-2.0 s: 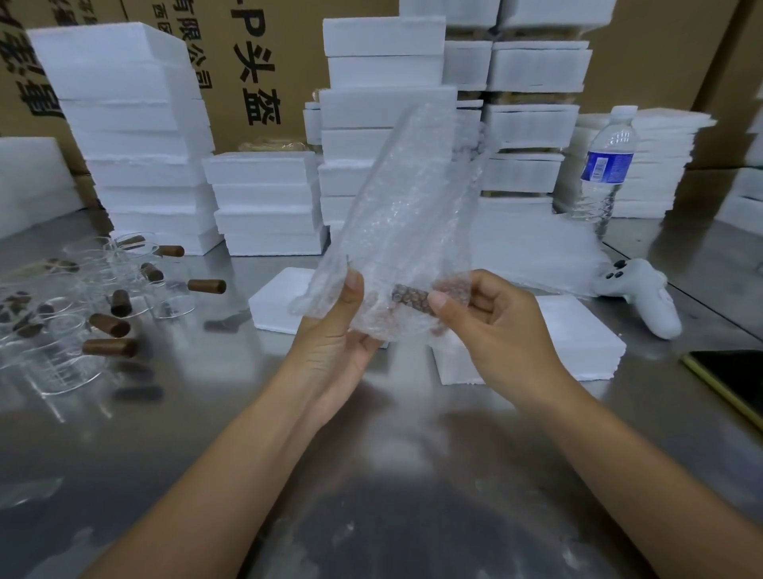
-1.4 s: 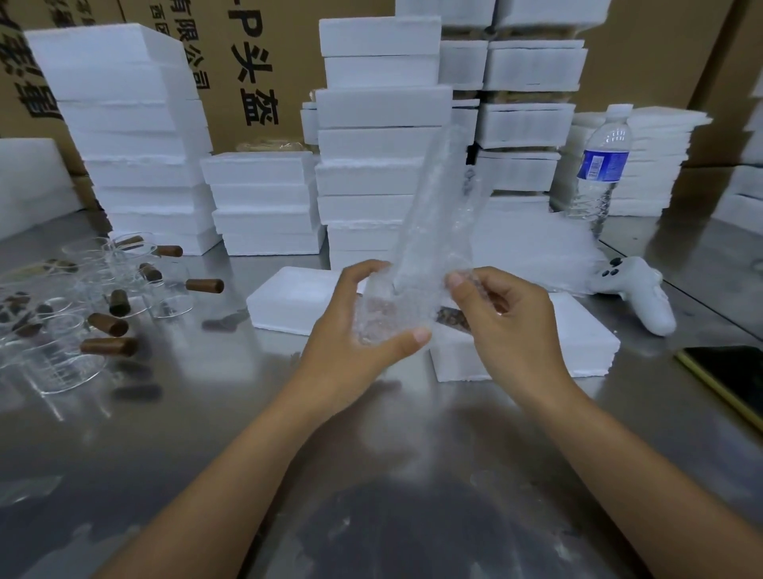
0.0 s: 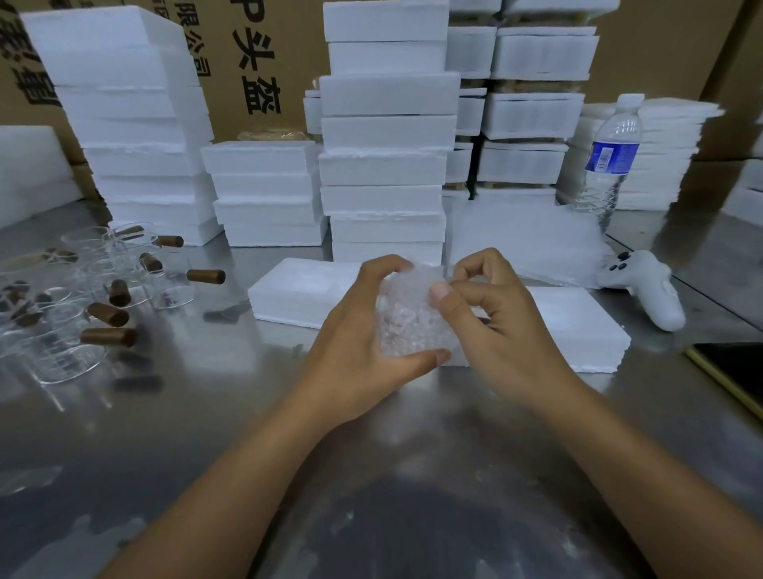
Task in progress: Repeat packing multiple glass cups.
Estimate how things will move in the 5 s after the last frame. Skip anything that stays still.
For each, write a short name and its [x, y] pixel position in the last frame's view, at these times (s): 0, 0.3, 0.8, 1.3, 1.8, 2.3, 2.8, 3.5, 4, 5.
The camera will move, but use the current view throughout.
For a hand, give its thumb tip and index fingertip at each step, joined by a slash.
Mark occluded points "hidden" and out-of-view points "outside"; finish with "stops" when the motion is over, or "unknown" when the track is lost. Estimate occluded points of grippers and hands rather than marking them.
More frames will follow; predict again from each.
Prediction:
glass cup with wooden handle: [411, 313] [417, 319] [397, 297] [511, 252] [468, 291] [441, 295] [441, 295] [441, 295] [441, 295] hidden
clear bubble wrap bag: [411, 307] [417, 314] [399, 293] [511, 248] [469, 287] [444, 291] [444, 291] [444, 291] [444, 291] hidden
white foam box base: [560, 330] [560, 330] [560, 330] [560, 330] [496, 331] [475, 329] [462, 330] [444, 333] [444, 333] [445, 346]
white foam box lid: [316, 293] [316, 293] [316, 293] [316, 293] [316, 293] [320, 292] [304, 282] [314, 192] [421, 233] [450, 295]
left hand: [456, 355]/[420, 265] [450, 357]/[428, 303] [428, 322]/[391, 306] [473, 373]/[440, 268] [433, 337]/[436, 324] [378, 304]/[383, 275] [359, 288]/[356, 266] [240, 216]/[224, 205] [331, 254]/[344, 235] [380, 276]/[375, 247]
right hand: [429, 281]/[421, 321] [437, 287]/[449, 285] [454, 265]/[441, 269] [582, 231]/[566, 230] [509, 273]/[504, 280] [528, 264]/[524, 256] [534, 284]/[541, 284] [490, 258]/[485, 248] [507, 239]/[500, 229] [502, 270]/[504, 280]

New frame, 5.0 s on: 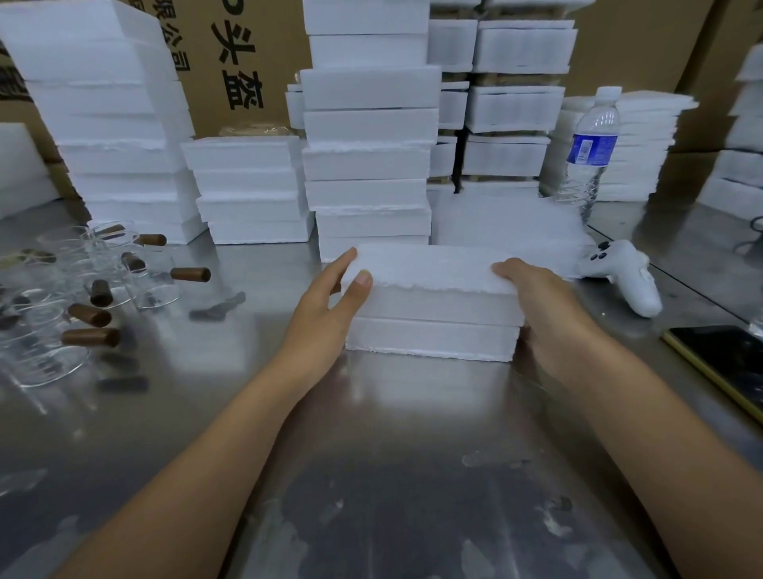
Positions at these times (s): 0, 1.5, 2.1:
white foam box base: [432, 337] [362, 196] [387, 41]
white foam box lid: [432, 284] [370, 119] outside
left hand: [365, 269]/[360, 240] [297, 272]/[313, 273] [357, 301]/[362, 297]
right hand: [485, 260]/[488, 271] [449, 95]/[416, 108] outside

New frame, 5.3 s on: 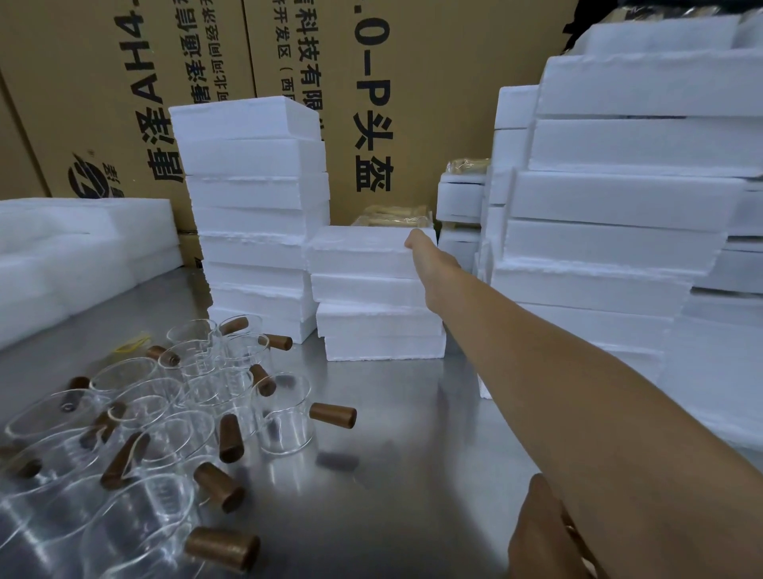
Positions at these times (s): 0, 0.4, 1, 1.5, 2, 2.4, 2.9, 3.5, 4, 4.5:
white foam box lid: hidden hidden hidden [617, 371] [731, 508] [684, 464] [608, 421] [457, 427] [489, 447] [480, 500]
white foam box base: hidden hidden hidden [623, 490] outside [712, 568] outside outside outside outside

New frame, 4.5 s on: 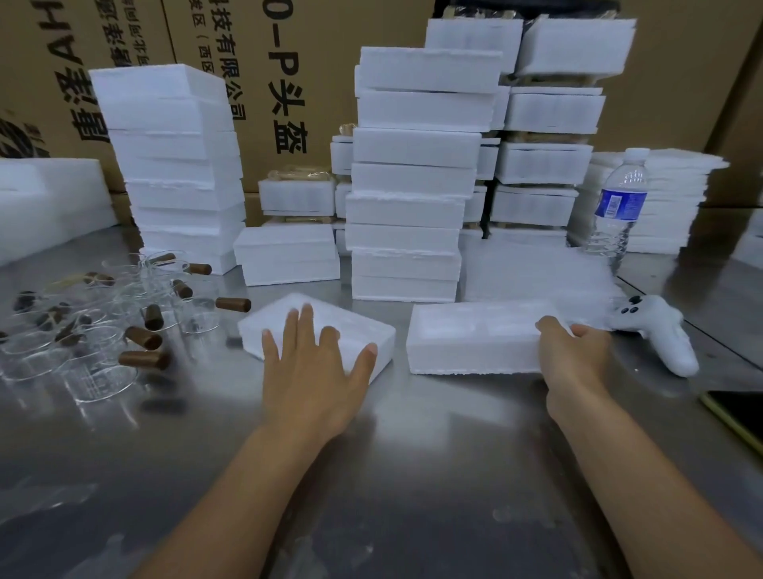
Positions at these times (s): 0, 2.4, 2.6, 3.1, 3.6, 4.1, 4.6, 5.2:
white foam box lid: [317, 334] [260, 349] stops
white foam box base: [483, 338] [446, 349] stops
glass cup with wooden handle: [198, 309] [308, 207] [367, 225] [369, 292] [377, 302] [373, 299] [323, 279] [292, 267]
clear bubble wrap bag: hidden hidden hidden [536, 269] [536, 269] [537, 272] [419, 251] [386, 361]
left hand: [368, 339]/[337, 322] [377, 307]/[370, 281] [358, 270]/[323, 240] [347, 278]/[376, 291] [355, 292]/[389, 299] [347, 273]/[388, 292] [298, 271]/[346, 277] [265, 262]/[306, 253]
right hand: [546, 320]/[569, 323] [361, 210]/[349, 221] [429, 233]/[414, 249] [478, 273]/[469, 282] [506, 294]/[516, 274] [522, 283]/[522, 285] [434, 301]/[429, 302] [417, 344]/[410, 308]

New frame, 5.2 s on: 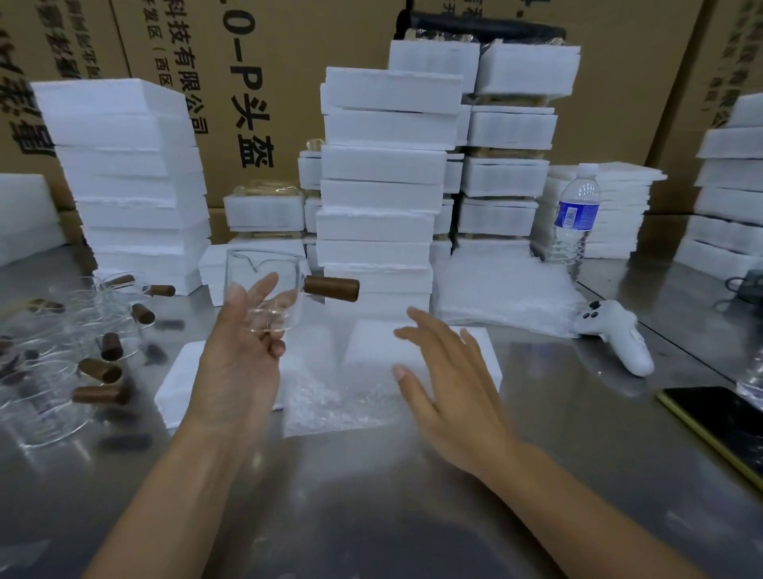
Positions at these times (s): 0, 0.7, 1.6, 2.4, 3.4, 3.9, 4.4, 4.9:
glass cup with wooden handle: [263, 290] [373, 334] [436, 288] [420, 304] [402, 313] [384, 347] [344, 352] [324, 346]
clear bubble wrap bag: [358, 376] [358, 376] [364, 379] [365, 337] [395, 332] [440, 357] [404, 332] [376, 306]
left hand: [235, 287]/[277, 275] [389, 343]/[374, 307] [392, 355]/[389, 354] [359, 325]/[364, 329] [324, 300]/[288, 287] [380, 335]/[367, 318] [341, 321]/[364, 312] [305, 310]/[340, 306]
right hand: [394, 362]/[385, 326] [411, 353]/[400, 336] [467, 314]/[459, 304] [459, 328]/[450, 324] [437, 365]/[433, 350] unknown

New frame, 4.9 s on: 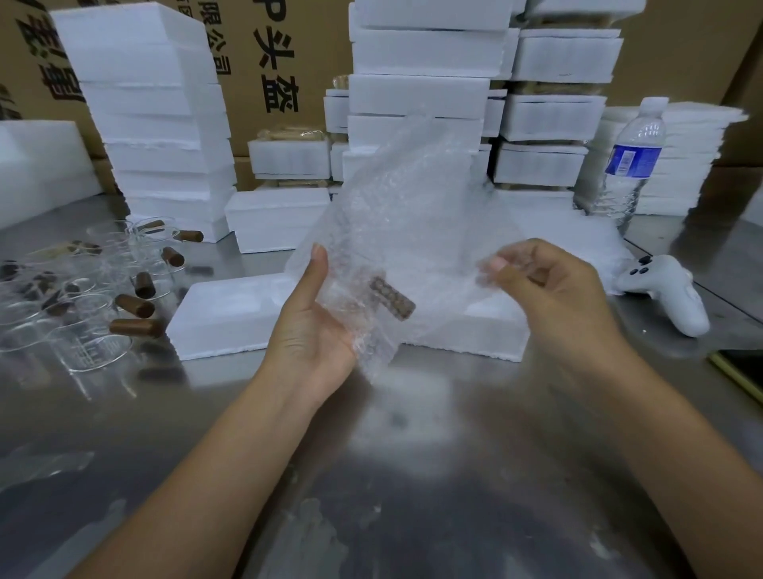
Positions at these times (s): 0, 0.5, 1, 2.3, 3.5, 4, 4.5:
glass cup with wooden handle: [349, 286] [397, 304] [361, 275] [409, 301] [421, 315] [421, 299] [405, 292]
clear bubble wrap bag: [405, 245] [455, 267] [403, 214] [411, 278] [422, 311] [425, 295] [414, 290]
left hand: [331, 247]/[367, 248] [406, 273]/[417, 258] [324, 242]/[371, 225] [458, 316]/[445, 279] [466, 345]/[436, 274] [459, 319]/[423, 260] [442, 305]/[417, 266]
right hand: [483, 257]/[482, 268] [563, 218]/[545, 211] [433, 287]/[416, 278] [454, 270]/[440, 320] [442, 288]/[429, 311] [481, 260]/[449, 257] [472, 269]/[460, 280]

